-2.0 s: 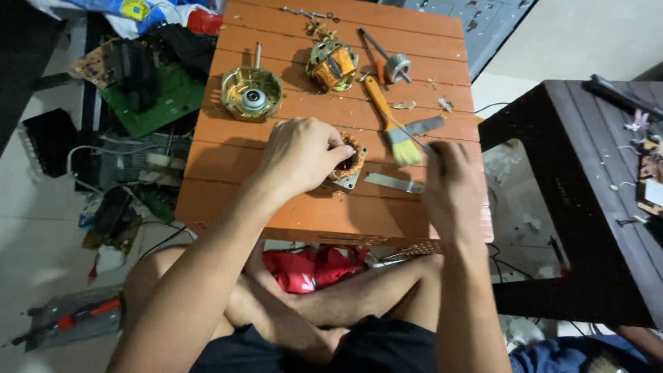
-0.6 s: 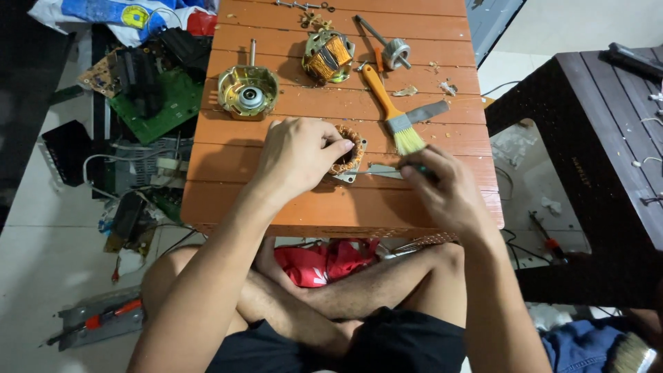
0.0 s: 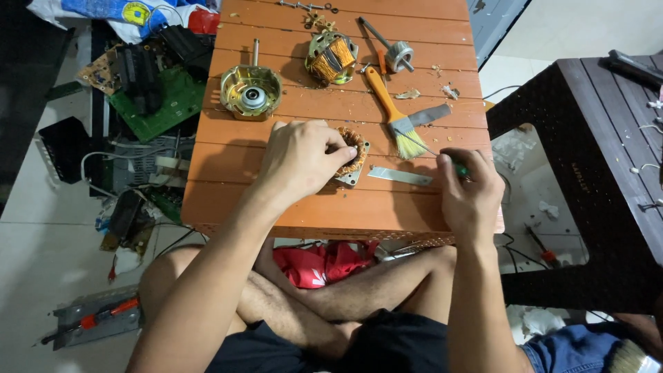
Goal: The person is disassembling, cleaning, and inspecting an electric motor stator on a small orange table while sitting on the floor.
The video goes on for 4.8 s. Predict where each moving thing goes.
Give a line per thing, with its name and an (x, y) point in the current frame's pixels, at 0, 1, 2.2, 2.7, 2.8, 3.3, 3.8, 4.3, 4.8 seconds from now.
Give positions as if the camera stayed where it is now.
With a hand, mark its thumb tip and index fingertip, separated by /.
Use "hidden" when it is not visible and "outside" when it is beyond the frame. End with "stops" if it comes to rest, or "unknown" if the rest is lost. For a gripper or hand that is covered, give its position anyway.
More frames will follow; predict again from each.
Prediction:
green-handled screwdriver: (435, 154) (412, 166) stops
left hand: (348, 148)/(345, 159) (359, 149)/(352, 150) (342, 215)/(342, 191) (357, 183)/(362, 172) (362, 185)/(361, 172) (362, 178)/(351, 160) (346, 175)/(341, 175) (357, 174)/(347, 169) (353, 173)/(347, 176)
right hand: (439, 158)/(440, 151) (429, 284)/(425, 282) (379, 226)/(361, 207) (392, 235)/(374, 226) (391, 231)/(377, 236) (371, 135)/(366, 141) (362, 128)/(349, 135) (379, 141)/(368, 148) (584, 368)/(555, 357)

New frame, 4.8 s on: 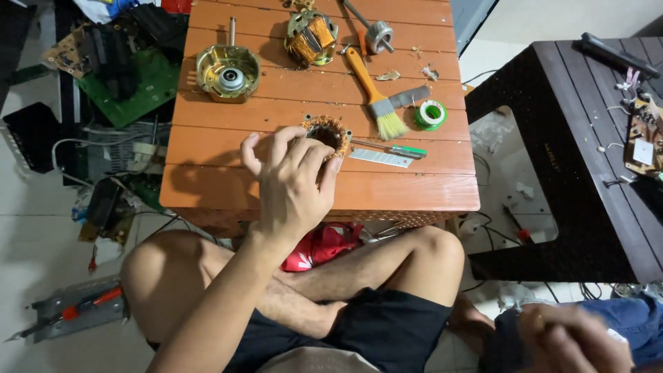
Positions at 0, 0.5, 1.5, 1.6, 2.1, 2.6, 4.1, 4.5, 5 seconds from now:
thin copper wire strand: hidden hidden hidden hidden hidden (333, 143) (340, 142) (356, 150) (334, 139)
left hand: (337, 152)/(330, 155) (449, 319)/(467, 285) (383, 245)/(377, 230) (372, 241)/(368, 238) (339, 137)/(333, 142) (318, 130)/(318, 140) (331, 130)/(329, 132) (350, 151)/(349, 151) (324, 127)/(323, 129)
right hand: (557, 330)/(532, 321) (449, 302)/(440, 293) (379, 255)/(370, 243) (377, 251)/(370, 243) (407, 208)/(394, 208) (405, 203)/(389, 204) (396, 195)/(392, 182) (365, 155)/(356, 156) (396, 157)/(390, 154)

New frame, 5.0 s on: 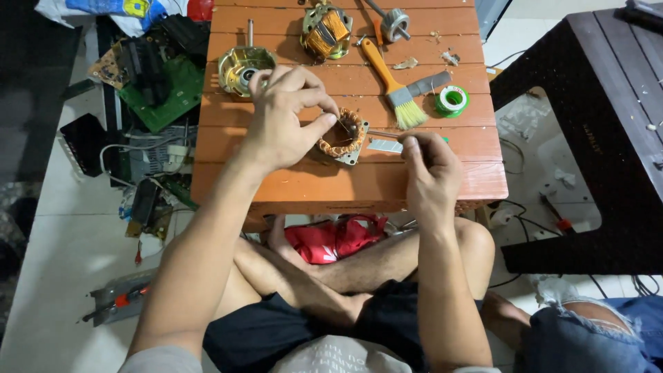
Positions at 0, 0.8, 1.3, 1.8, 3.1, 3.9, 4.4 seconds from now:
thin copper wire strand: (343, 126) (347, 136) (346, 136) (345, 138) (362, 136) (347, 121) (345, 124)
left hand: (333, 115)/(332, 117) (339, 130)/(342, 125) (336, 132)/(341, 127) (336, 134)/(339, 132) (356, 134)/(359, 132) (336, 115)/(340, 111) (337, 118)/(335, 120)
right hand: (407, 142)/(401, 139) (404, 139)/(394, 140) (405, 141)/(395, 141) (404, 143)/(394, 144) (371, 142)/(354, 152) (399, 137)/(387, 145) (396, 138)/(385, 144)

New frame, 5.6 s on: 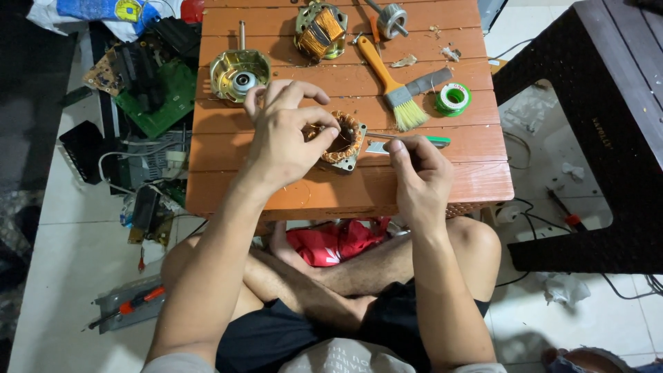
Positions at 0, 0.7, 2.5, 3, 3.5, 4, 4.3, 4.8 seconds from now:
thin copper wire strand: (344, 137) hidden hidden hidden hidden (336, 243) (350, 239) (380, 232)
left hand: (335, 130)/(337, 130) (342, 137)/(343, 136) (449, 343)/(468, 315) (389, 281)/(390, 272) (423, 289)/(403, 223) (291, 244)/(294, 239) (307, 234)/(304, 229) (371, 232)/(374, 232)
right hand: (395, 143)/(386, 151) (368, 152)/(367, 145) outside (447, 240)/(450, 241) (407, 251)/(415, 245) (402, 254)/(411, 245) (404, 241)/(409, 232) (381, 236)/(384, 227)

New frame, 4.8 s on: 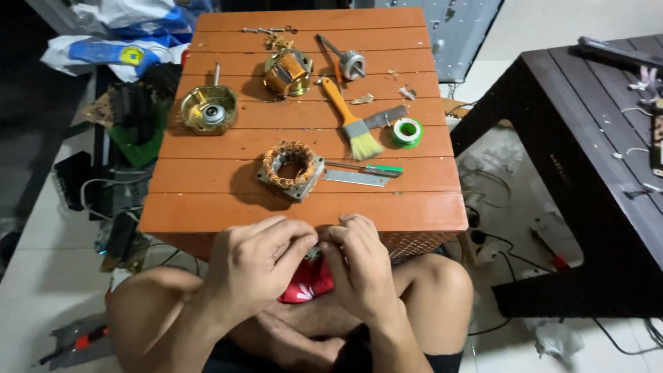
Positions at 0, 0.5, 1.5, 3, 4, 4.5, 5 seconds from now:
thin copper wire strand: (318, 240) (296, 159) (299, 162) (299, 159) (300, 169) hidden hidden
left hand: (307, 239)/(309, 239) (285, 150)/(284, 152) (291, 155)/(292, 160) (288, 155)/(288, 155) (293, 165)/(293, 167) (300, 171)/(300, 168) (301, 163)/(289, 158)
right hand: (323, 247)/(323, 236) (365, 208)/(359, 205) (353, 207)/(348, 199) (338, 211)/(340, 212) (337, 212)/(338, 215) (319, 196)/(326, 185) (383, 201)/(383, 192)

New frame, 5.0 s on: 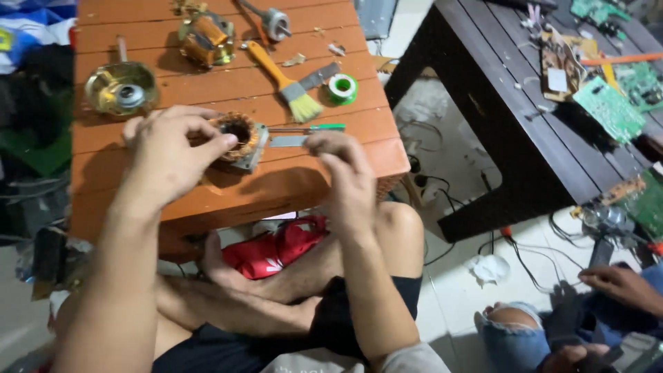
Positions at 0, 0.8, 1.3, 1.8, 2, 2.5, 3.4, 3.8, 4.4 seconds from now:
thin copper wire strand: hidden hidden (279, 195) (267, 212) (261, 221) (241, 249) (236, 141) (242, 143) (240, 148)
left hand: (233, 140)/(219, 139) (230, 160)/(236, 146) (239, 159)/(247, 141) (375, 327)/(371, 294) (381, 322)/(378, 313) (310, 295)/(304, 296) (215, 136)/(218, 137) (223, 141)/(224, 138) (226, 147)/(229, 141)
right hand: (323, 163)/(321, 155) (357, 263)/(356, 264) (343, 282)/(344, 285) (423, 301)/(422, 300) (417, 281)/(416, 281) (341, 282)/(352, 265) (309, 171)/(302, 165) (306, 171)/(301, 167) (300, 170)/(296, 166)

